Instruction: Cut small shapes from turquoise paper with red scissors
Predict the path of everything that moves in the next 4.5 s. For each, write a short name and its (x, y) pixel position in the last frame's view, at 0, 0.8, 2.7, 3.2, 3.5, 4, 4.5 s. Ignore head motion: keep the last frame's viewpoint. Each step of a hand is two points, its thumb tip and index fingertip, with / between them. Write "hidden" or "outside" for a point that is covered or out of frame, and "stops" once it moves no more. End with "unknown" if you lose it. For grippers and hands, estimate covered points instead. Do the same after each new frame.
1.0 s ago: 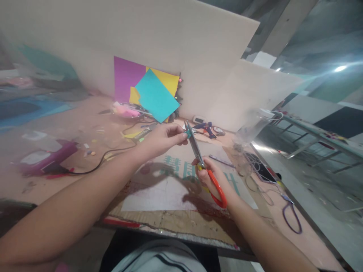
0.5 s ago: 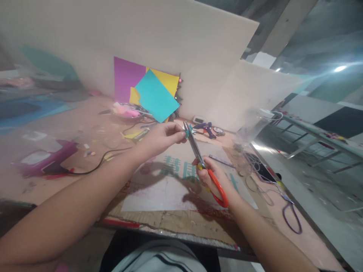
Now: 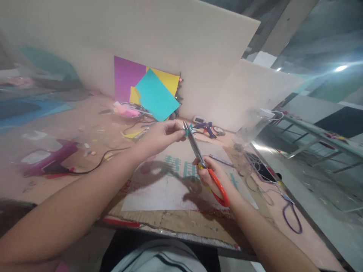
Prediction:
scissors with red and yellow handles: (203, 164) (206, 161) (210, 158) stops
small turquoise paper flower: (187, 131) (172, 142) (173, 142) (173, 143) (173, 143) (174, 141) (176, 139)
left hand: (187, 133)/(183, 138) (173, 139)/(169, 142) (172, 141)/(174, 142) (165, 130)/(166, 131) (168, 133)/(170, 134) (172, 147)/(173, 145) (174, 145)/(176, 140)
right hand: (196, 169)/(194, 167) (197, 165)/(198, 162) (213, 210)/(202, 213) (201, 173)/(205, 188) (205, 170)/(211, 185) (205, 176)/(208, 189) (204, 176)/(207, 191)

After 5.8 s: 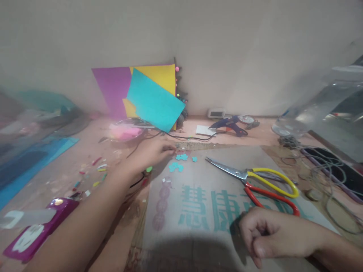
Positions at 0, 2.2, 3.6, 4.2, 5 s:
turquoise paper sheet: (154, 100) (155, 103) (236, 238) (265, 209) (270, 257)
left hand: (173, 151)/(176, 151) (143, 104)/(134, 101) (198, 185)/(203, 177) (221, 192)/(207, 160) (181, 167)/(186, 167)
right hand: (254, 251)/(259, 266) (256, 247)/(251, 254) (244, 172)/(237, 165) (258, 174)/(248, 154) (251, 185)/(245, 184)

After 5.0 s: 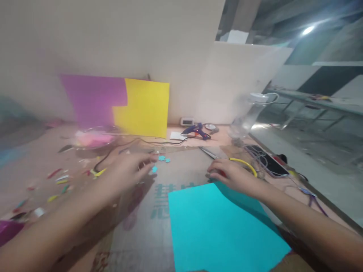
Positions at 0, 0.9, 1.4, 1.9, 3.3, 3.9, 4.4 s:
scissors with red and yellow handles: (227, 162) (227, 162) (216, 166) (210, 167) (212, 152) stops
turquoise paper sheet: (224, 227) (210, 216) (220, 212) (217, 217) (196, 191) (194, 196) (192, 192)
lavender pen: hidden hidden hidden (230, 166) (219, 193) (207, 212) (223, 230)
left hand: (153, 165)/(158, 166) (178, 207)/(183, 204) (186, 217)/(188, 204) (185, 214)/(187, 203) (169, 178)/(172, 169) (182, 195)/(183, 188) (188, 209)/(189, 213)

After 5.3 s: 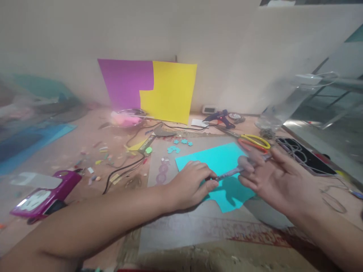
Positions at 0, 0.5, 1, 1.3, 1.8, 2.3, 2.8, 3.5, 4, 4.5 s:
lavender pen: (239, 169) (240, 171) (241, 171) (241, 171) (241, 171) (243, 171) (258, 191) (271, 196) (270, 200) (264, 196)
left hand: (220, 183)/(217, 185) (217, 184)/(220, 186) (218, 185)/(219, 187) (217, 184)/(218, 186) (217, 184)/(218, 186) (217, 184)/(220, 186) (212, 187)/(215, 180) (196, 155)/(198, 153) (190, 145)/(188, 145) (191, 140)/(189, 142)
right hand: (268, 146)/(249, 160) (273, 150)/(240, 154) (268, 152)/(272, 166) (268, 151)/(269, 164) (267, 151)/(271, 163) (270, 151)/(275, 166) (240, 184)/(231, 190) (228, 186)/(236, 198) (228, 191)/(233, 200) (228, 189)/(233, 196)

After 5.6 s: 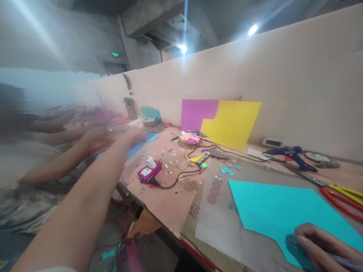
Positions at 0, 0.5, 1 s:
left hand: (164, 128)/(160, 130) (188, 131)/(186, 132) (254, 179)/(252, 182)

